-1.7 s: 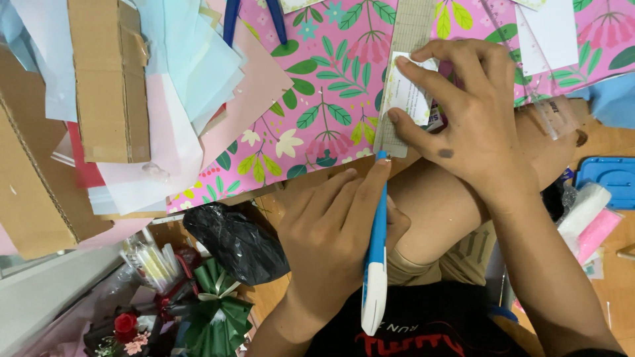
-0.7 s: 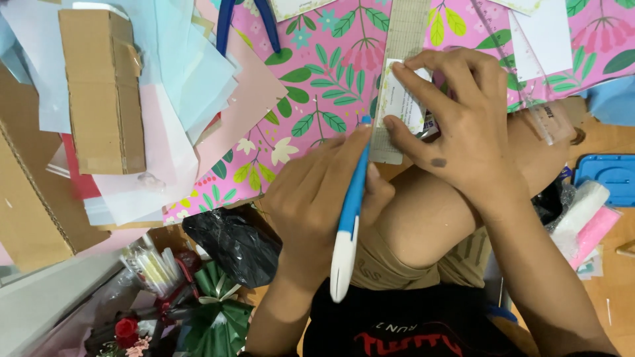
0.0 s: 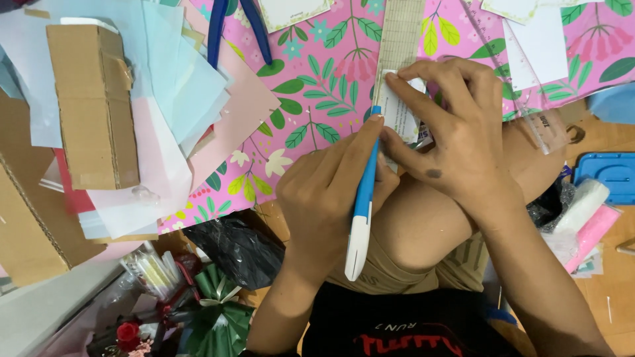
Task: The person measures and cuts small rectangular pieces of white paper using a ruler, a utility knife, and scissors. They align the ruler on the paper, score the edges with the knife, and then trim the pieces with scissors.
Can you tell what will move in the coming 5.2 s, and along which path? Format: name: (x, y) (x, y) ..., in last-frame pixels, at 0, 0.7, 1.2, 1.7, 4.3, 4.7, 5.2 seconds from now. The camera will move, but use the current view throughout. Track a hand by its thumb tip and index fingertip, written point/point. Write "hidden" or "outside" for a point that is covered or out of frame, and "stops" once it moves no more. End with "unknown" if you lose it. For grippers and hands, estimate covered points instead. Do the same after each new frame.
blue and white utility knife: (365, 188) (364, 223) (363, 239) (362, 248) hidden (315, 97) (315, 97)
small white printed card with floral border: (401, 107) (397, 103) (400, 99) (403, 98) (547, 218) outside (557, 228)
left hand: (368, 148)/(378, 120) (359, 183)/(377, 148) (360, 201)/(375, 166) (363, 209)/(374, 177) (493, 191)/(487, 124) (618, 288)/(559, 190) (572, 220)/(542, 234)
right hand: (382, 117)/(389, 81) (377, 117)/(388, 78) (382, 114)/(390, 74) (384, 112)/(392, 71) (562, 216)/(571, 174) outside (582, 234)/(609, 220)

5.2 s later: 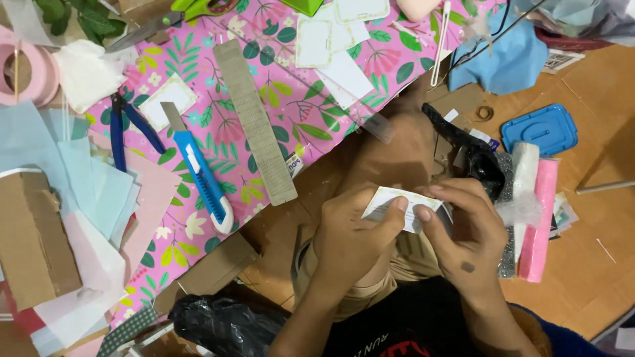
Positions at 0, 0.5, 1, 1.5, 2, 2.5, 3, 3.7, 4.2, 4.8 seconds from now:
small white printed card with floral border: (401, 208) (381, 217) (387, 218) (353, 229) (336, 237) (329, 214) (294, 237) (289, 221) (276, 237) (209, 245)
green-handled scissors: (169, 20) (169, 20) (169, 20) (169, 20) (169, 20) (169, 20) hidden hidden hidden (184, 15)
left hand: (402, 200)/(391, 217) (389, 214)/(365, 219) (381, 212)/(381, 208) (346, 223)/(345, 222) (329, 230)/(330, 232) (331, 214)/(323, 213) (302, 228)/(304, 230) (283, 219)/(300, 239) (286, 227)/(284, 249) (211, 242)/(235, 259)
right hand: (422, 206)/(430, 190) (410, 214)/(407, 202) outside outside outside (454, 114)/(448, 97) (337, 238)/(332, 225) (336, 230)/(338, 229) (324, 192)/(319, 187) outside

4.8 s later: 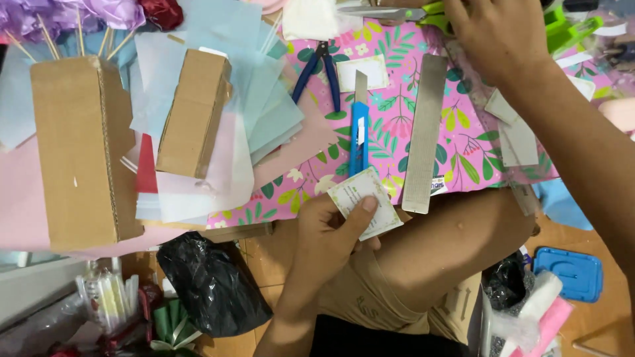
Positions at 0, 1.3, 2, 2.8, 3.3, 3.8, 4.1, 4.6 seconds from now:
small white printed card with floral border: (364, 203) (466, 195) (469, 201) (465, 202) (463, 205) (468, 209) (478, 220) (452, 187)
green-handled scissors: (417, 14) (476, 250) (479, 259) (471, 255) (467, 256) (469, 257) (478, 258) (470, 274)
left hand: (374, 202)/(375, 227) (479, 193)/(435, 220) (481, 199)/(436, 226) (481, 201)/(437, 230) (479, 203)/(438, 231) (482, 209)/(435, 232) (490, 216)/(437, 237) (468, 187)/(430, 219)
right hand: (472, 13)/outside (489, 315)/(466, 259) (487, 319)/(467, 267) (471, 316)/(466, 269) (463, 311)/(469, 271) (465, 310)/(464, 271) (471, 310)/(468, 275) (476, 331)/(465, 278)

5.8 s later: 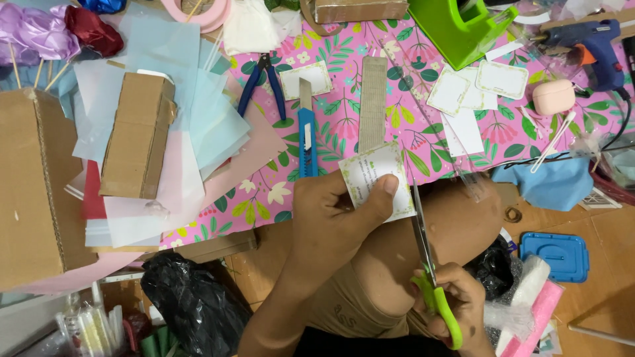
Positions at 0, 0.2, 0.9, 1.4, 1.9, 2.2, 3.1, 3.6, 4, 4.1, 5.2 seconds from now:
small white printed card with floral border: (377, 184) (377, 185) (377, 189) (380, 191) (501, 234) outside outside outside outside outside outside
green-handled scissors: (429, 271) (428, 270) (426, 271) (424, 269) (548, 348) outside outside outside outside outside outside
left hand: (392, 182)/(358, 219) (391, 183)/(357, 220) (392, 185)/(357, 223) (395, 188)/(355, 223) (521, 237)/(510, 249) outside outside outside outside outside outside
right hand: (438, 328)/(423, 278) (435, 328)/(428, 281) (432, 328)/(428, 283) (428, 323)/(426, 281) outside/(523, 347) outside outside outside outside outside outside

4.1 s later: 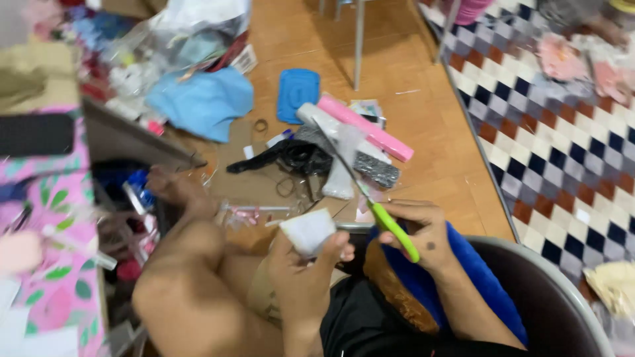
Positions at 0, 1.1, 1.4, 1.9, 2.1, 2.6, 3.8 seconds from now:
small white printed card with floral border: (310, 233) (229, 292) (220, 292) (218, 293) (219, 297) (212, 308) (211, 306)
green-handled scissors: (367, 195) (326, 256) (331, 250) (330, 249) (324, 261) (320, 266) (330, 261)
left hand: (337, 232)/(322, 227) (234, 271)/(244, 274) (229, 273)/(238, 289) (229, 277)/(236, 291) (229, 285)/(238, 291) (224, 295)/(231, 300) (215, 288)/(228, 296)
right hand: (380, 240)/(375, 209) (349, 296)/(326, 251) (355, 290)/(333, 246) (358, 288)/(335, 249) (356, 295)/(328, 261) (355, 299)/(324, 266) (359, 297)/(333, 263)

